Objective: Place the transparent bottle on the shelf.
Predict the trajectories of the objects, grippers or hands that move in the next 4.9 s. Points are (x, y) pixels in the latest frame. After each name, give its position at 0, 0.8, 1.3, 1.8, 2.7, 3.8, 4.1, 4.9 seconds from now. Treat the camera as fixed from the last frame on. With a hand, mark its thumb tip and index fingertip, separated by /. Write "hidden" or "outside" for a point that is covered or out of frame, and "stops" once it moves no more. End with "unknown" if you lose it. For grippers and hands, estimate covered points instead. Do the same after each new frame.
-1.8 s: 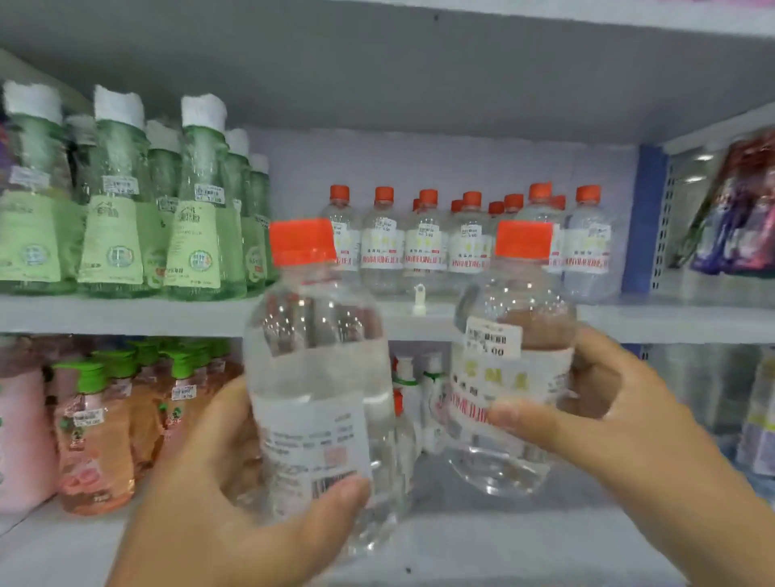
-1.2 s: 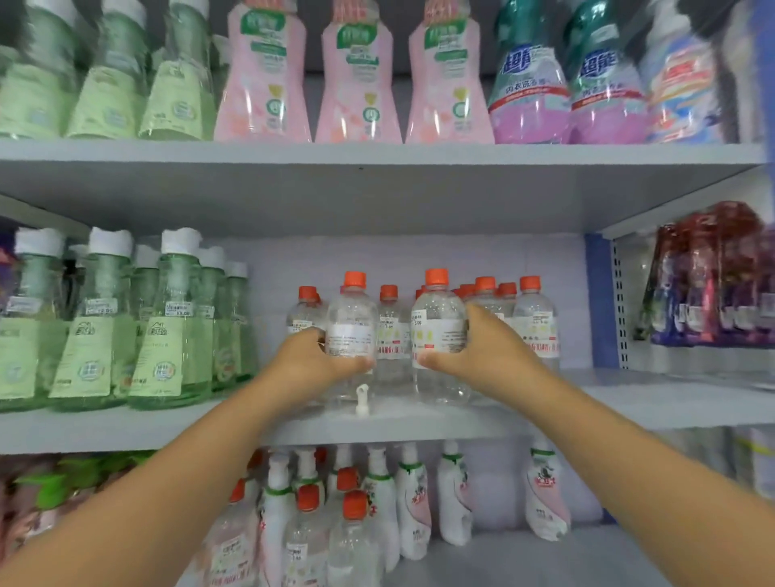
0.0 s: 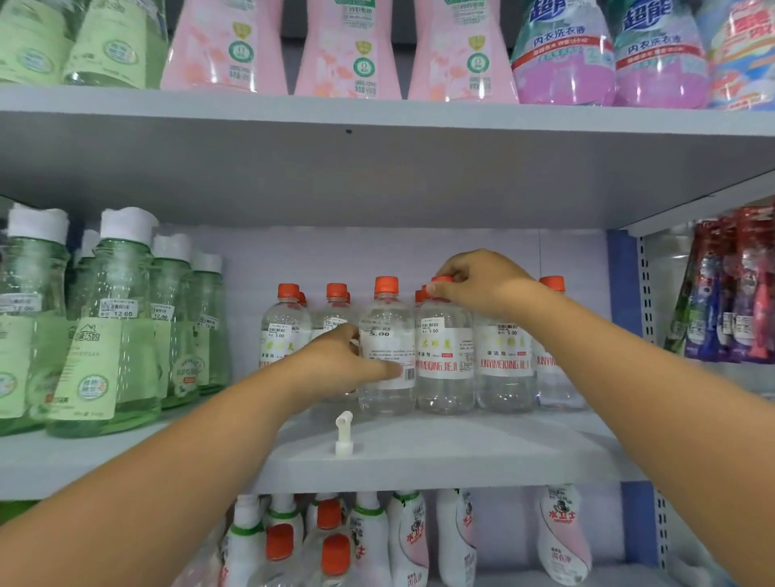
clear bottle with orange cap: (386, 347) (390, 348) (390, 347) (392, 346) (373, 359) stops
clear bottle with orange cap: outside outside outside outside outside (74, 541) (224, 316) (278, 347)
clear bottle with orange cap: (335, 566) (335, 566) (335, 566) (335, 566) (335, 566) (329, 565) (355, 283) (332, 348)
left hand: (398, 369)/(375, 344) (409, 374)/(375, 350) (405, 378)/(379, 347) (406, 371)/(377, 351) (188, 466)/(178, 422) unknown
right hand: (426, 283)/(432, 283) (428, 286)/(439, 285) (434, 284)/(437, 283) (564, 299)/(580, 283) (578, 454)/(593, 419) outside/(292, 495) (296, 277)/(356, 259) (300, 363)/(337, 268)

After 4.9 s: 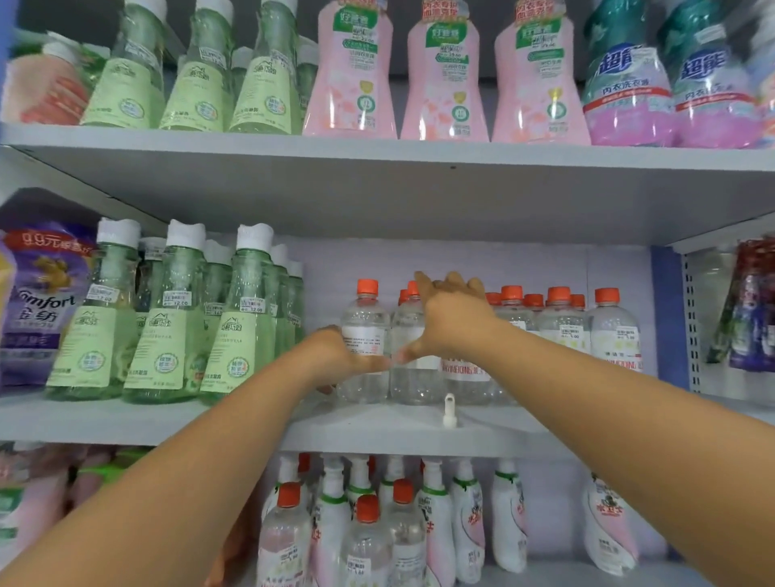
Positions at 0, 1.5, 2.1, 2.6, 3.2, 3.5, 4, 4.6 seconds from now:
left hand: (403, 362)/(369, 356) (377, 370)/(359, 350) (378, 369)/(353, 345) (378, 368)/(349, 340) (378, 372)/(353, 351) (381, 372)/(352, 349) stops
right hand: (393, 356)/(418, 277) (399, 286)/(413, 287) (405, 294)/(409, 297) (410, 290)/(406, 294) (411, 291)/(405, 289) (428, 267)/(428, 249) (603, 350)/(623, 331) (602, 366)/(612, 352)

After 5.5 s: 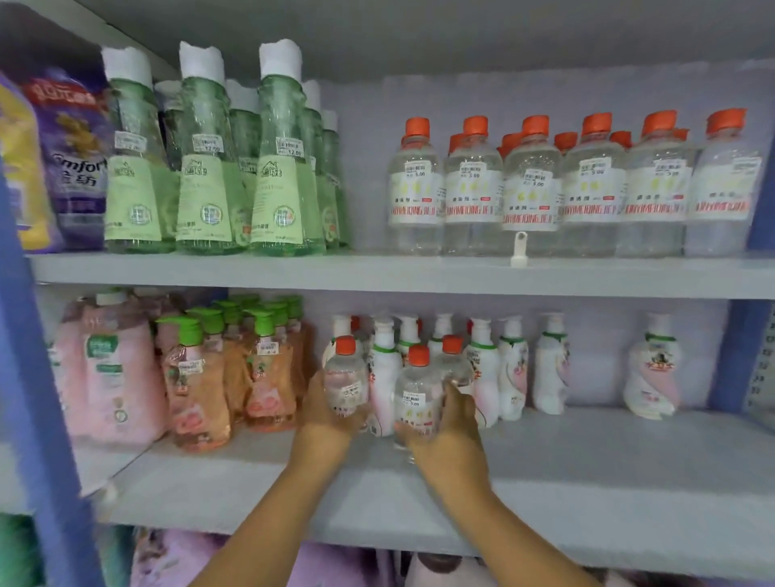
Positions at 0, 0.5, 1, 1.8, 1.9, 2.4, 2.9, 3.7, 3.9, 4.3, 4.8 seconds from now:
clear bottle with orange cap: (345, 385) (374, 413) (719, 366) (702, 182) (703, 182) (705, 183) (699, 182) (703, 177) stops
clear bottle with orange cap: (418, 399) (437, 417) outside outside outside outside outside stops
clear bottle with orange cap: (453, 369) (453, 369) (453, 369) (453, 369) (453, 369) (453, 369) (453, 369) (453, 369) (453, 369) (446, 378) (551, 408)
left hand: (371, 410)/(340, 375) (398, 444)/(370, 410) outside/(727, 318) (757, 190)/(686, 203) (762, 189)/(682, 199) (756, 201)/(681, 182) (750, 204)/(670, 181) (440, 400)/(421, 382) (367, 399)/(339, 384) (405, 376)/(378, 354) (464, 382)/(454, 366)
right hand: (392, 430)/(440, 384) (414, 443)/(436, 412) outside (773, 185)/(765, 176) outside/(770, 179) (773, 204)/outside outside (590, 395)/(602, 371) (466, 398)/(483, 371) (423, 390)/(465, 374) (532, 417)/(554, 401)

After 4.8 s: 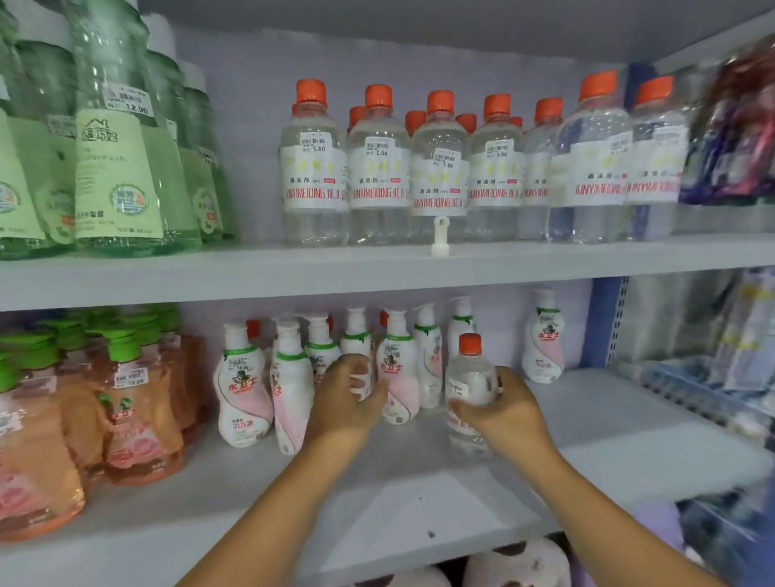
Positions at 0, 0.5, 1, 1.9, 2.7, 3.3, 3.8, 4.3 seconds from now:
clear bottle with orange cap: (470, 392) (532, 357) (540, 372) (540, 372) (524, 405) (602, 412) (758, 62) (570, 157)
clear bottle with orange cap: hidden hidden (394, 356) hidden (451, 414) (528, 445) outside (487, 160)
white pump bottle with green collar: (397, 369) (405, 368) (237, 431) (248, 426) stops
white pump bottle with green collar: (427, 357) (427, 357) (426, 353) (471, 363) stops
left hand: (385, 380)/(374, 365) (423, 365)/(402, 343) (257, 427)/(214, 386) (413, 327)/(376, 298) (457, 384)/(436, 351) (563, 444)/(504, 351) outside (537, 133)/(461, 91)
right hand: (454, 405)/(473, 386) (508, 365)/(528, 333) (406, 361)/(430, 349) (542, 367)/(564, 339) (513, 424)/(515, 385) (606, 458)/(585, 391) (687, 108)/(707, 56) (542, 180)/(578, 107)

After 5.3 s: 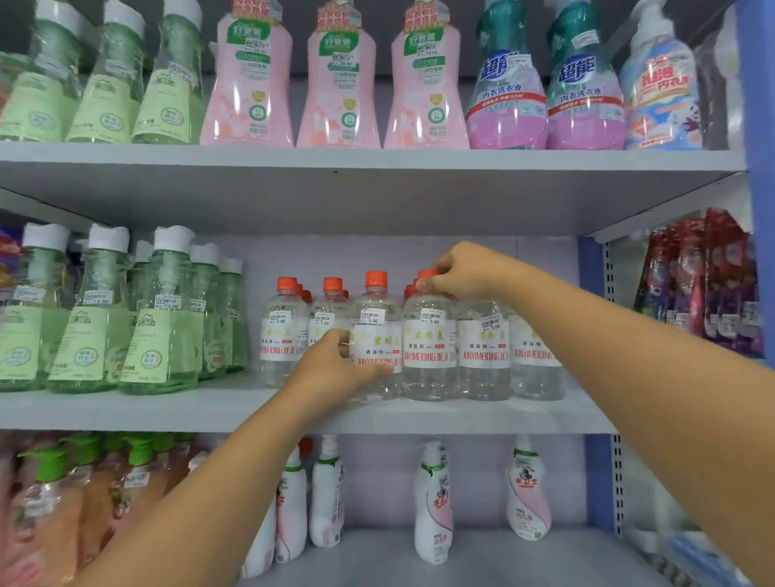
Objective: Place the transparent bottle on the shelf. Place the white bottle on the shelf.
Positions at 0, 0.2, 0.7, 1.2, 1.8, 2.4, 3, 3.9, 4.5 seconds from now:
clear bottle with orange cap: (538, 351) (538, 351) (538, 351) (538, 336) (540, 334) hidden hidden hidden hidden
white pump bottle with green collar: (197, 537) (197, 537) (197, 537) (197, 537) (197, 537) (197, 537) (233, 517) (364, 505) (390, 503)
white pump bottle with green collar: (259, 539) (259, 539) (259, 539) (259, 539) (259, 539) (259, 539) (303, 516) (478, 509) (478, 509)
white pump bottle with green collar: (289, 506) (289, 506) (289, 506) (289, 506) (289, 506) (289, 506) (289, 506) (291, 494) (193, 522)
white pump bottle with green collar: (326, 494) (326, 494) (326, 494) (326, 494) (326, 494) (326, 494) (326, 494) (326, 494) (345, 472)
left hand: (393, 364)/(360, 338) (395, 361)/(358, 335) (392, 360)/(370, 342) (392, 359)/(371, 347) (394, 359)/(354, 326) (213, 539)/(183, 516) (255, 535)/(236, 498) (309, 489)/(274, 464) (211, 530)/(193, 496)
right hand: (414, 284)/(435, 294) (416, 283)/(438, 297) (417, 285)/(432, 292) (539, 320)/(554, 307) (520, 367)/(543, 329) (275, 528)/(288, 514) (291, 526)/(319, 515) (360, 507)/(357, 493) (327, 491)/(350, 475)

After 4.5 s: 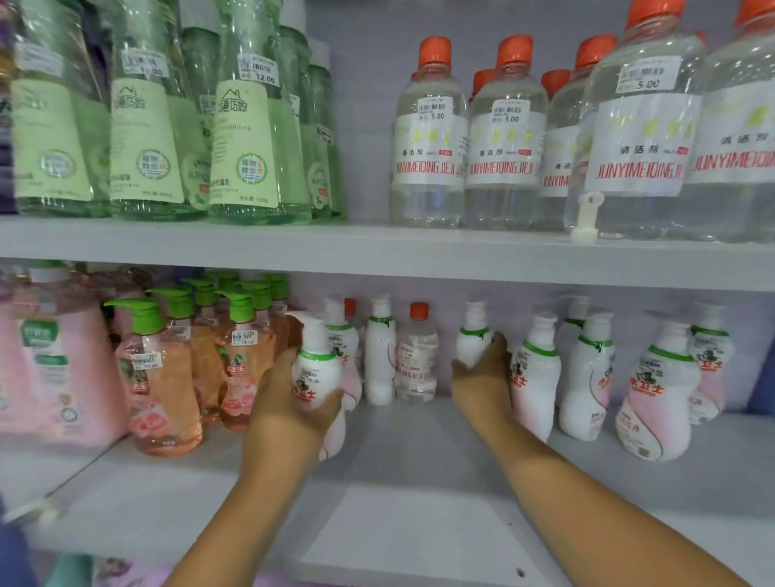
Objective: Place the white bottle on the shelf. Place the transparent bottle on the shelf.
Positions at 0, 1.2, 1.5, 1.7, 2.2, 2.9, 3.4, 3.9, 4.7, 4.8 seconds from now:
clear bottle with orange cap: (350, 310) (350, 310) (350, 310) (341, 341) (331, 351) (194, 410) hidden hidden (471, 14) (473, 16)
clear bottle with orange cap: (417, 353) (417, 353) (417, 353) (417, 353) (417, 353) (382, 407) outside hidden (568, 87) (571, 87)
white pump bottle with green collar: (317, 385) (571, 392) stops
white pump bottle with green collar: (475, 343) (530, 367) stops
white pump bottle with green collar: (344, 353) (339, 351) (412, 384) (468, 386) (496, 374) stops
left hand: (340, 395)/(313, 358) (360, 364)/(331, 343) (406, 409)/(412, 362) (359, 352)/(342, 319) (359, 358)/(329, 331) (347, 413)/(337, 363) (369, 527)/(338, 438) unknown
right hand: (453, 361)/(478, 345) (436, 361)/(444, 335) (388, 380)/(409, 359) (445, 379)/(470, 358) (418, 332)/(436, 306) (402, 372)/(404, 365) (433, 470)/(447, 425) unknown

